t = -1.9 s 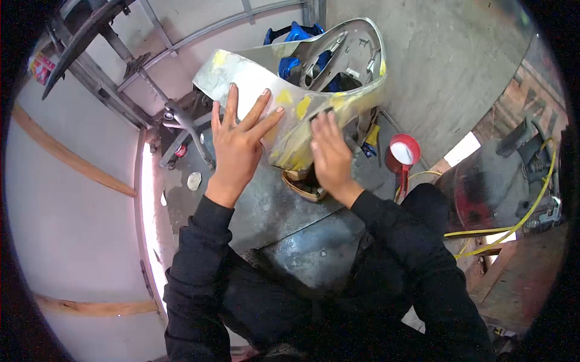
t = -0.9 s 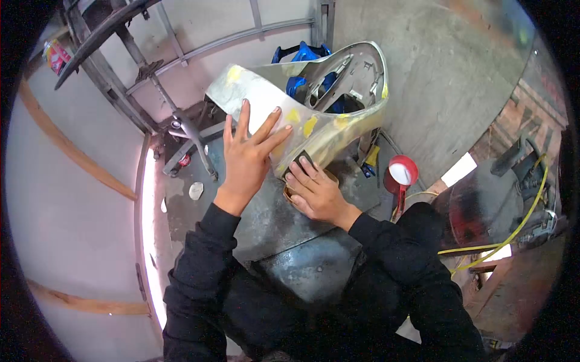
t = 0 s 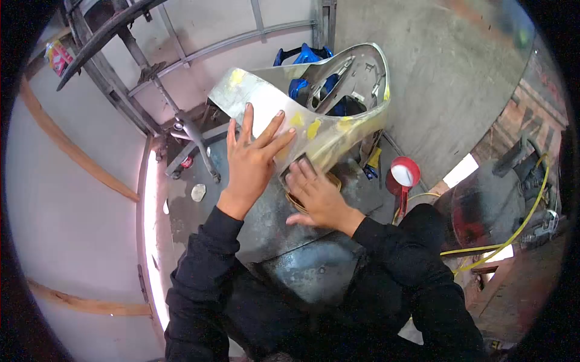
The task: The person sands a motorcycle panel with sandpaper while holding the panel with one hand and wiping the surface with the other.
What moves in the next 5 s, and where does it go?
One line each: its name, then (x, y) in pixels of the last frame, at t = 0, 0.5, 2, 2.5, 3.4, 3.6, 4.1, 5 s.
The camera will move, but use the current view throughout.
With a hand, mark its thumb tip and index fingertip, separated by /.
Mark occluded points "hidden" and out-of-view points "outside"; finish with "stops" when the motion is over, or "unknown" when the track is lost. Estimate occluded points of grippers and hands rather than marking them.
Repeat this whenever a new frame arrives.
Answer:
gray motorcycle panel with yellow putty: (304, 113) (302, 114) (304, 122) (301, 124) stops
dark sandpaper piece: (296, 166) (319, 143) (337, 129) (344, 123) (338, 124) (315, 145) (331, 131) (338, 129)
left hand: (263, 149)/(292, 130) (265, 149)/(294, 132) (256, 160)/(286, 142) (252, 164)/(282, 145) (253, 164)/(284, 145) (255, 163)/(282, 144) (254, 163)/(284, 144) (249, 167)/(281, 144)
right hand: (288, 217)/(289, 173) (291, 191)/(315, 146) (307, 178)/(335, 132) (310, 166)/(340, 126) (306, 169)/(338, 126) (299, 194)/(320, 141) (300, 185)/(327, 134) (307, 178)/(332, 134)

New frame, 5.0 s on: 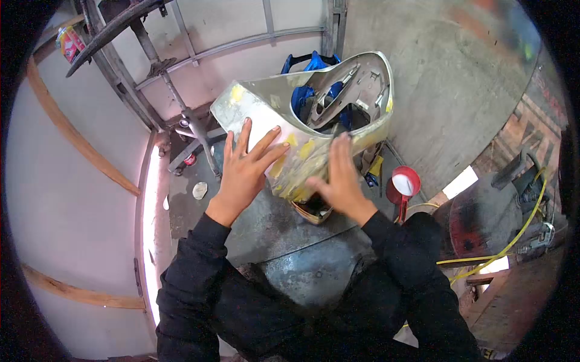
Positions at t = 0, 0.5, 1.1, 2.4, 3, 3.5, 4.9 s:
dark sandpaper piece: (341, 134) (337, 131) (330, 139) (334, 136) (329, 140) (325, 148) (345, 134)
right hand: (308, 180)/(335, 139) (309, 183)/(335, 138) (302, 194)/(325, 145) (298, 187)/(327, 143) (300, 189)/(323, 145) (296, 202)/(318, 154) (346, 153)/(344, 133)

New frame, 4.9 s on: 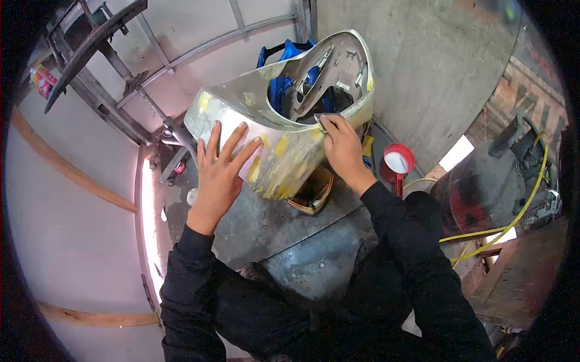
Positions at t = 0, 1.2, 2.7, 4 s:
dark sandpaper piece: (322, 119) (308, 127) (287, 139) (304, 128)
right hand: (326, 139)/(321, 119) (312, 140)/(306, 129) (303, 155)/(292, 141) (317, 143)/(310, 130)

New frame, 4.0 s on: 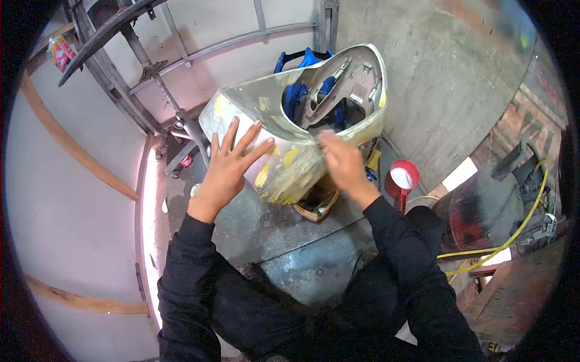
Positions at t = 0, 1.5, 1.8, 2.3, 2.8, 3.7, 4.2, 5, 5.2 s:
dark sandpaper piece: (320, 135) (331, 135) (329, 135) (320, 141) (311, 146) (334, 133) (315, 143) (329, 134) (332, 132)

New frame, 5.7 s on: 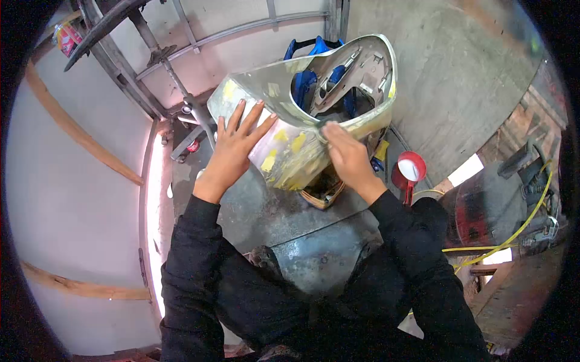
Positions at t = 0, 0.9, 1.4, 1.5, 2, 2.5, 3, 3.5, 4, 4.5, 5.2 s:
dark sandpaper piece: (325, 127) (318, 130) (337, 121) (318, 129) (344, 121) (344, 118) (331, 125) (330, 126) (344, 119) (345, 121) (323, 130)
right hand: (334, 145)/(327, 130) (337, 142)/(329, 129) (340, 136)/(333, 124) (334, 143)/(326, 131) (347, 132)/(343, 121) (351, 130)/(347, 116) (343, 139)/(336, 127) (336, 143)/(329, 129) (348, 132)/(341, 121) (350, 132)/(346, 121) (335, 146)/(327, 134)

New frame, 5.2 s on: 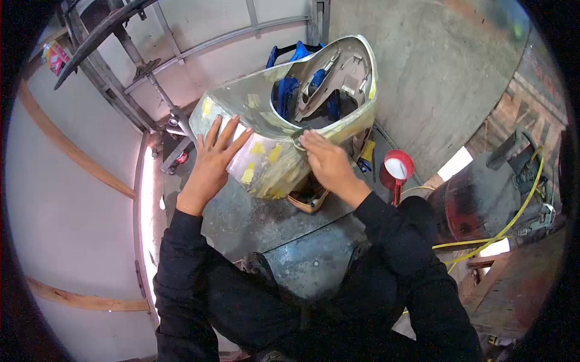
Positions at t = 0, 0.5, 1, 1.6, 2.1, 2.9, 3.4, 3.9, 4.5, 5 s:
dark sandpaper piece: (300, 138) (305, 135) (316, 129) (301, 133) (320, 167) hidden hidden (310, 192) (325, 121) (328, 121)
left hand: (220, 163)/(250, 131) (220, 164)/(250, 132) (219, 161)/(245, 128) (217, 155)/(247, 128) (220, 146)/(241, 121) (227, 132)/(247, 110) (228, 138)/(248, 115) (225, 142)/(246, 116) (225, 150)/(249, 121) (221, 151)/(249, 123)
right hand: (312, 153)/(304, 141) (314, 148)/(307, 136) (320, 141)/(314, 131) (311, 149)/(304, 138) (327, 153)/(325, 155) (307, 181)/(308, 180) (302, 188)/(303, 186) (313, 187)/(308, 190) (330, 134)/(324, 120) (331, 133)/(326, 122)

